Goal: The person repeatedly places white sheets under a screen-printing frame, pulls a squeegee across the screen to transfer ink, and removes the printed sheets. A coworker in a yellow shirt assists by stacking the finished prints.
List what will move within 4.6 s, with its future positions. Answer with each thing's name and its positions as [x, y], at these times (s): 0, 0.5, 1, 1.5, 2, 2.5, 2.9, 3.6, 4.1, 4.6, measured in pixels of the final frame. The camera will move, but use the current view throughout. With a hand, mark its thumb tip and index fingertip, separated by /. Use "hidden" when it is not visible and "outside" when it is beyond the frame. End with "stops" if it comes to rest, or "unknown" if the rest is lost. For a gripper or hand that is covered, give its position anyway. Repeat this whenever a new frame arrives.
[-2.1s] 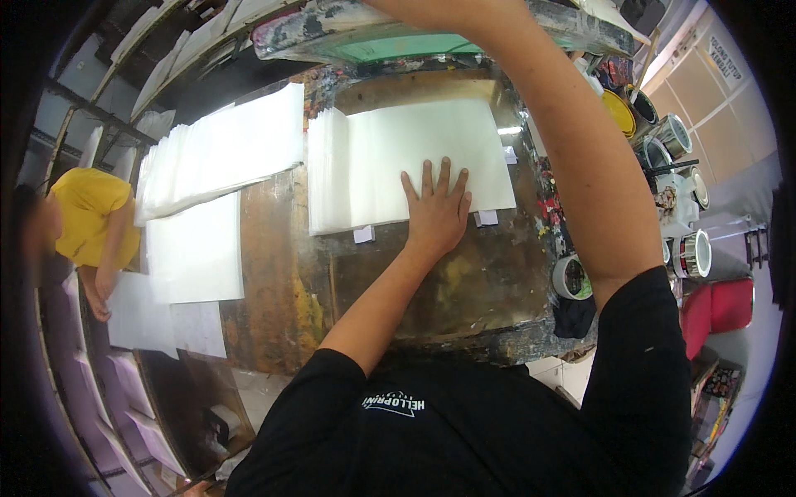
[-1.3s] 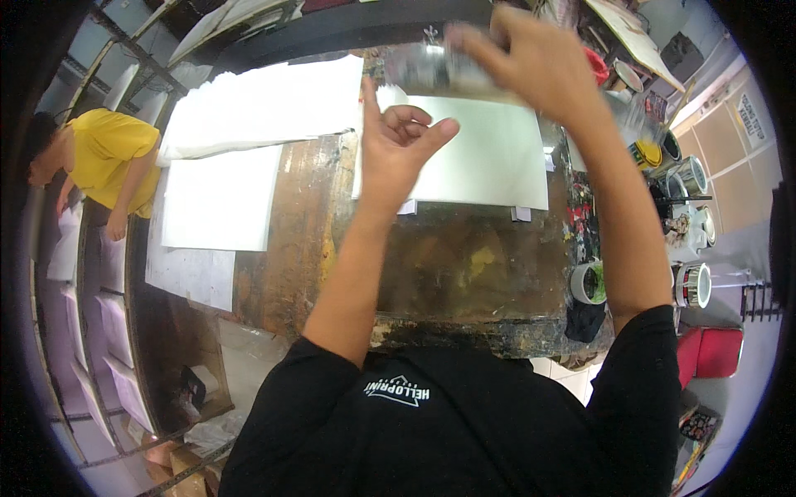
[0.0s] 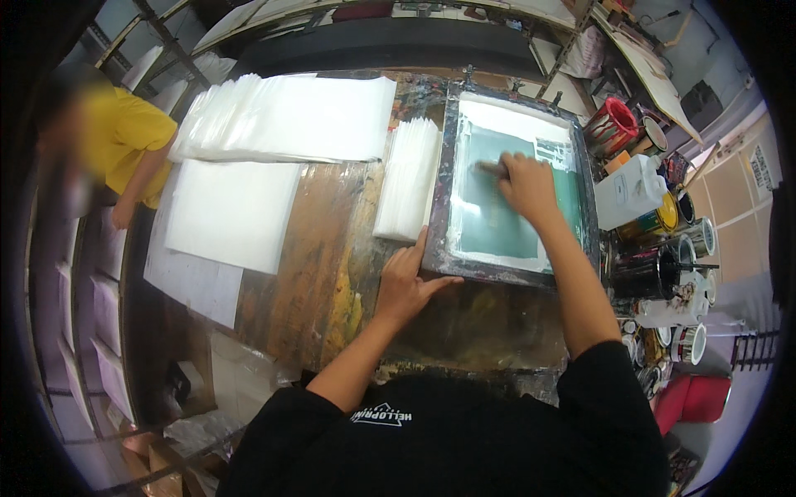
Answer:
hinged screen-printing frame with green mesh: [512, 186] [547, 172] [561, 108] [559, 102] [570, 106] [580, 106] [569, 107] [567, 107] [529, 188] [514, 191]
wooden squeegee: [502, 170] [539, 167] [550, 61] [555, 57] hidden hidden hidden hidden [500, 219] [493, 151]
translucent white sheet: [519, 250] [519, 250] [501, 199] [497, 196] [371, 167] [371, 167] [371, 167] [371, 167] [371, 167] hidden
translucent white sheet: hidden hidden hidden [453, 229] [500, 202] [505, 203] [506, 195] [507, 204] hidden hidden
left hand: [456, 282]/[424, 225] [479, 213]/[429, 153] [411, 223]/[396, 221] [426, 160]/[412, 169] [506, 243]/[499, 205] [518, 246]/[519, 219] [514, 233]/[518, 209] [521, 245]/[522, 215] [473, 265]/[427, 201] [454, 289]/[423, 226]
right hand: [505, 180]/[506, 167] [509, 167]/[555, 164] [534, 40]/[581, 95] [536, 43]/[568, 67] [530, 18]/[573, 67] [543, 3]/[589, 70] [525, 18]/[569, 62] [526, 10]/[575, 66] [509, 231]/[513, 207] [499, 161]/[499, 148]

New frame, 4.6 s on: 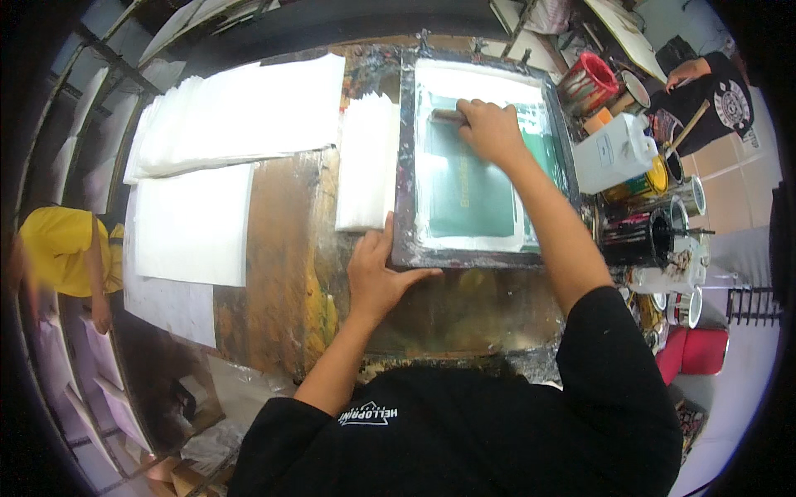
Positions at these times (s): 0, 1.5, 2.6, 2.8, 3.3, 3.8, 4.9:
hinged screen-printing frame with green mesh: [485, 162] [526, 62] [540, 68] [535, 65] [498, 159] [486, 160] [501, 88]
wooden squeegee: [458, 118] [512, 8] hidden hidden [475, 205] [459, 109] [518, 38]
translucent white sheet: hidden [473, 181] [297, 172] stops
left hand: [432, 275]/[389, 212] [376, 205]/[367, 216] [497, 230]/[496, 198] [494, 227]/[491, 193] [443, 258]/[393, 198] [430, 272]/[389, 213] [379, 208]/[361, 202]
right hand: [465, 128]/[464, 115] outside/[554, 48] outside/[550, 24] outside/[538, 20] [488, 223]/[485, 199] [469, 120]/[465, 107] [489, 31]/[550, 58]

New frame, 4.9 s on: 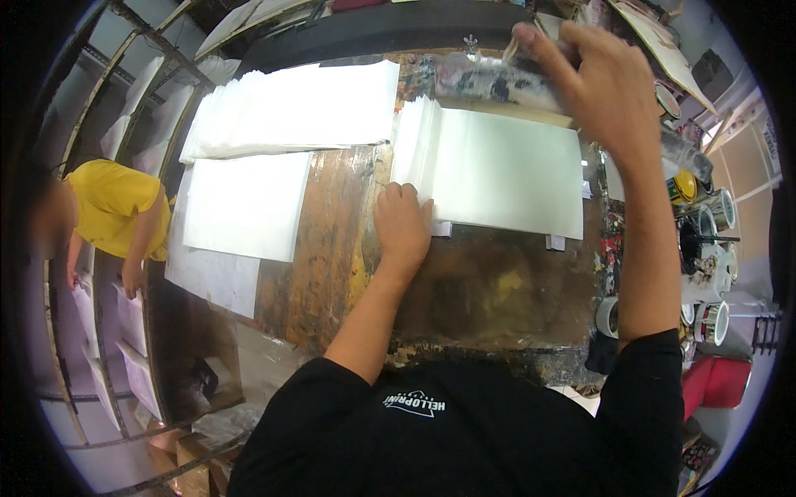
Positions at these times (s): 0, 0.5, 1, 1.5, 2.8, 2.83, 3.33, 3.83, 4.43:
hinged screen-printing frame with green mesh: [535, 89] [554, 70] [583, 81] [564, 124] [534, 165] [534, 166] [575, 106] [569, 74] [581, 99]
wooden squeegee: [547, 47] [544, 27] [544, 59] [541, 89] [504, 190] [504, 202] [548, 46] [546, 41] [543, 35]
translucent white sheet: [507, 171] [515, 173] [194, 307] stops
translucent white sheet: hidden hidden [535, 177] [550, 188] [550, 188] [550, 188] [550, 188] [529, 169] [434, 180]
left hand: [428, 201]/[412, 193] [446, 157]/[437, 167] [527, 220]/[533, 188] [487, 165]/[400, 105] [469, 259]/[432, 201] [470, 255]/[431, 199] [442, 174]/[423, 158] [415, 201]/[405, 197] [344, 155]/[317, 150]
right hand: [522, 41]/[577, 65] [522, 5]/[583, 55] outside/[582, 40] [515, 84]/[563, 79] [504, 202]/[515, 187] [504, 211]/[517, 196] [502, 41]/[563, 62] outside/[574, 46] [504, 29]/[558, 49]

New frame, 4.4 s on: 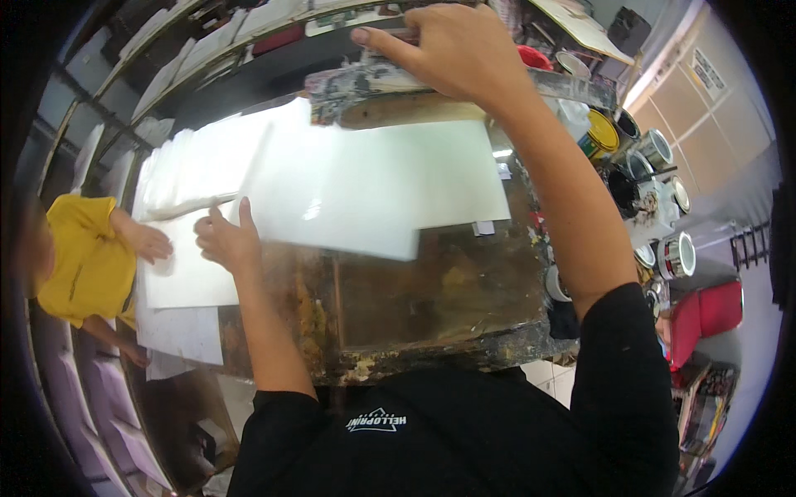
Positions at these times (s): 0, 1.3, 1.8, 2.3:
hinged screen-printing frame with green mesh: [454, 82] [439, 50] [431, 94] [439, 162]
wooden squeegee: [404, 37] hidden [399, 62] [422, 216]
translucent white sheet: [330, 193] [170, 350] stops
translucent white sheet: [445, 171] [438, 169] [420, 171] hidden
left hand: [269, 192]/[246, 193] [461, 214]/[457, 187] [412, 177]/[360, 140] [407, 269]/[362, 225]
right hand: [363, 44]/[427, 45] outside/[425, 7] [387, 80]/[421, 62] [435, 226]/[425, 207]

